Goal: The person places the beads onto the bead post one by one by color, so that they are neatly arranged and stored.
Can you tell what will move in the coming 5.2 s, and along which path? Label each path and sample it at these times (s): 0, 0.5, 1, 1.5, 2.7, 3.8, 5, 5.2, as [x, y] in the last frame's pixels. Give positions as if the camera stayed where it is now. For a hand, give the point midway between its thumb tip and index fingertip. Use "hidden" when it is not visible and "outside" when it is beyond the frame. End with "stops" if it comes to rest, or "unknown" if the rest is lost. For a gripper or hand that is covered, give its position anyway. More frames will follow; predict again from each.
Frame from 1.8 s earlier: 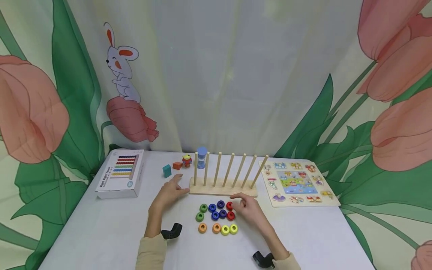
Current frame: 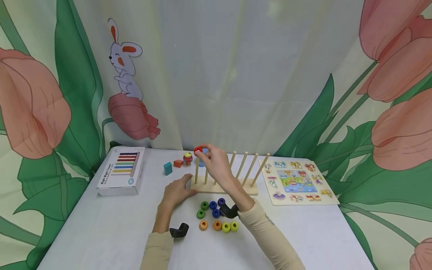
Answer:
red wooden bead: [198, 150] [196, 181] stops
red wooden bead: [232, 214] [232, 214] [231, 212] [230, 203] [199, 149] [196, 177] stops
yellow wooden bead: [234, 227] [234, 227] [234, 227] [234, 227] [234, 227] [235, 223] [213, 148] [212, 149]
right hand: [199, 149] [222, 178] [232, 213] [230, 204] [199, 148] [234, 226] [212, 150] [212, 149]

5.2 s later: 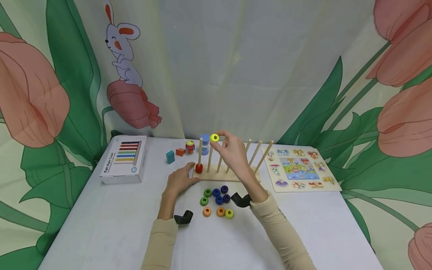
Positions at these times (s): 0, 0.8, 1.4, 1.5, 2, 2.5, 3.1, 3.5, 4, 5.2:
yellow wooden bead: [215, 138] [208, 170] stops
yellow wooden bead: [229, 214] [229, 214] [229, 212] [230, 212] [223, 186] [216, 138] [208, 167] stops
orange wooden bead: [221, 211] [221, 211] [221, 211] [221, 211] [221, 211] [221, 211] [221, 211] [221, 211] [221, 211] [226, 137]
right hand: [214, 138] [221, 175] [229, 214] [229, 213] [223, 187] [215, 138] [217, 143] [218, 186] [220, 212] [226, 137]

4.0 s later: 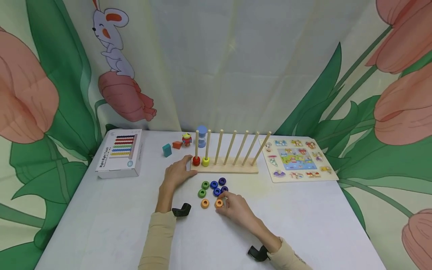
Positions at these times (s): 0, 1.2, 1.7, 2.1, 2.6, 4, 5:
orange wooden bead: [219, 203] [223, 129] [215, 163] stops
orange wooden bead: [205, 203] [205, 203] [205, 203] [204, 202] [206, 194] [216, 159] [216, 159]
dark purple wooden bead: [222, 181] [222, 181] [222, 181] [222, 181] [222, 181] [222, 181] [224, 166]
right hand: [218, 205] [222, 130] [219, 155] [206, 201] [207, 195] [225, 147] [225, 167]

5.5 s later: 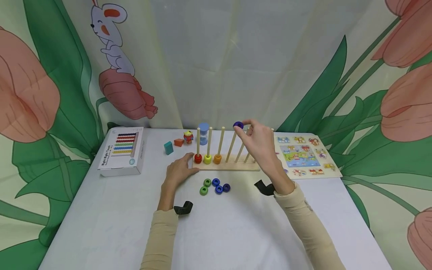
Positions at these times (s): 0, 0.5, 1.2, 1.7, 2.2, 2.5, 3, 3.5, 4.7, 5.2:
dark purple wooden bead: [238, 125] [237, 129] [227, 160] stops
dark purple wooden bead: [226, 187] [226, 187] [226, 187] [226, 187] [228, 184] [232, 160] [240, 128] [228, 157] stops
blue wooden bead: [219, 190] [219, 190] [219, 190] [219, 190] [219, 190] [219, 190] [219, 190] [219, 190] [227, 175] [252, 128]
right hand: [240, 127] [239, 128] [227, 178] [227, 186] [229, 185] [233, 161] [242, 127] [239, 130] [229, 176] [253, 129]

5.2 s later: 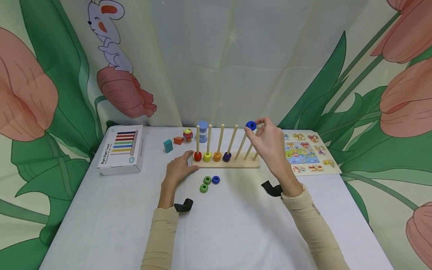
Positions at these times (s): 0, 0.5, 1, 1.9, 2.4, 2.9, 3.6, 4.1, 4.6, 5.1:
blue wooden bead: [251, 125] [236, 158] stops
blue wooden bead: [216, 180] [216, 180] [216, 180] [231, 155] [250, 124] [237, 155] stops
green wooden bead: [207, 180] [207, 180] [207, 180] [207, 180] [207, 180] [207, 180] [207, 179] [217, 168] [260, 126] [245, 157]
right hand: [253, 127] [250, 130] [221, 175] [232, 156] [251, 124] [244, 132] [209, 180] [217, 168] [260, 127] [258, 128]

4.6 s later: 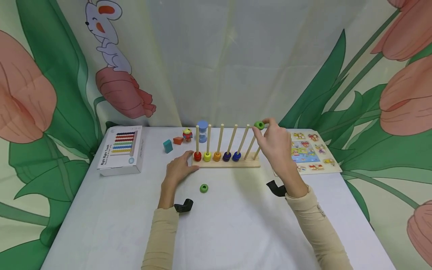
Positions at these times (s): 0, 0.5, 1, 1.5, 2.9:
green wooden bead: [259, 125] [245, 157] stops
green wooden bead: [204, 188] [204, 188] [204, 188] [204, 188] [262, 123]
right hand: [260, 126] [258, 128] [222, 167] [206, 189] [263, 124]

